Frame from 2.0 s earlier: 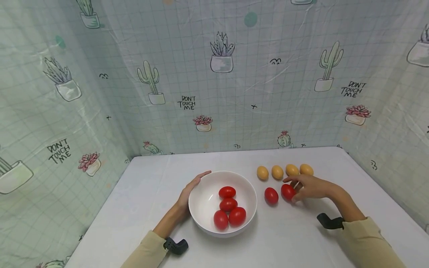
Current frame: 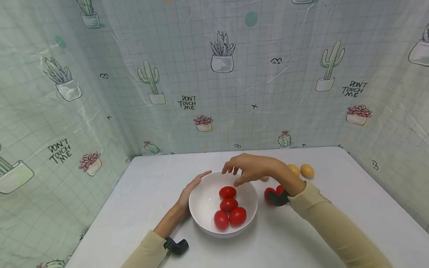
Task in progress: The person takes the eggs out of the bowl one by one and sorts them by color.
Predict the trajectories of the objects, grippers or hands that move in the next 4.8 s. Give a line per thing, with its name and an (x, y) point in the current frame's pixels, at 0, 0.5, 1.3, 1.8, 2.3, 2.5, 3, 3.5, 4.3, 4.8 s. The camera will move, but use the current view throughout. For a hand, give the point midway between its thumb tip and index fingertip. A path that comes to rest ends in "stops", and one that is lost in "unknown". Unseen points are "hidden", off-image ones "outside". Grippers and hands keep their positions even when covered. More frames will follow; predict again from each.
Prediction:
red egg: (228, 193) (228, 193) (227, 194) (221, 195) (222, 194) (222, 192) (223, 187) (228, 180) (261, 171) (286, 174)
right hand: (228, 182) (218, 189) (220, 199) (220, 201) (221, 201) (221, 198) (221, 193) (225, 188) (257, 177) (282, 178)

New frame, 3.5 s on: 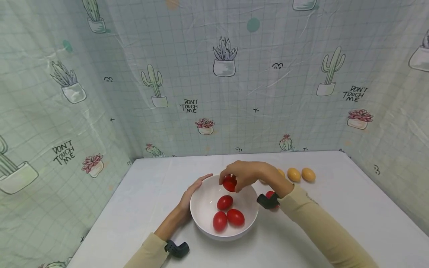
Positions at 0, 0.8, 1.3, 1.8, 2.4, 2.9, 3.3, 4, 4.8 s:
red egg: (230, 183) (262, 174) (287, 177) (301, 185) (304, 193) stops
right hand: (227, 190) (258, 180) (283, 181) (297, 189) (301, 196) (301, 196) (301, 196) (301, 196) (303, 190)

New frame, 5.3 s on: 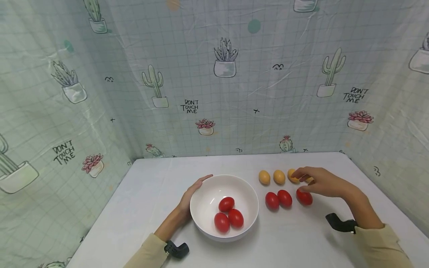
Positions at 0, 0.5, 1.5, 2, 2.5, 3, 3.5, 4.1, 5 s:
red egg: (227, 204) (227, 204) (227, 204) (227, 204) (226, 205) (226, 205) (224, 196) (240, 181) (307, 177)
right hand: (294, 186) (275, 179) (219, 198) (215, 208) (217, 211) (220, 213) (216, 204) (236, 188) (300, 180)

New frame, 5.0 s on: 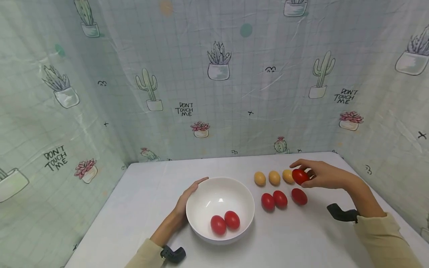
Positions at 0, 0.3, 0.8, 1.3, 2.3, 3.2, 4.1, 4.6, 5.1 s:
red egg: (300, 176) (311, 180) (315, 188) (315, 193) (316, 195) stops
right hand: (294, 180) (308, 184) (312, 190) (313, 193) (314, 191) (259, 181) (215, 198) (209, 215) (208, 223)

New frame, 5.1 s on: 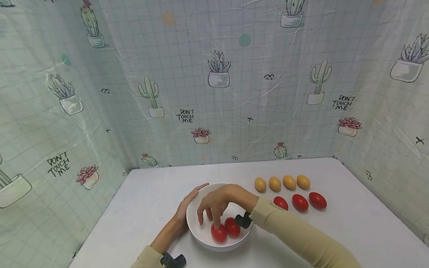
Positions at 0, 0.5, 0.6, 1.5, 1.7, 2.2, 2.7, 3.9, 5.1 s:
red egg: (219, 232) (218, 232) (218, 232) (209, 222) (210, 221) (208, 218) (209, 211) (228, 194) (275, 180)
right hand: (208, 228) (211, 233) (211, 233) (207, 229) (207, 227) (206, 223) (202, 215) (224, 200) (271, 185)

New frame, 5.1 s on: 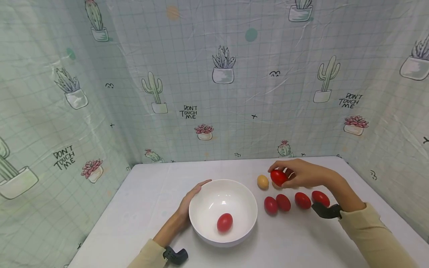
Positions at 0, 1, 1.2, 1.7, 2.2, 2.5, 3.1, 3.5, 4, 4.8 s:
red egg: (279, 176) (336, 188) (337, 191) (337, 194) stops
right hand: (275, 182) (331, 190) (333, 192) (333, 195) (334, 196) (334, 196) (335, 192) (324, 186) (295, 181) (251, 180)

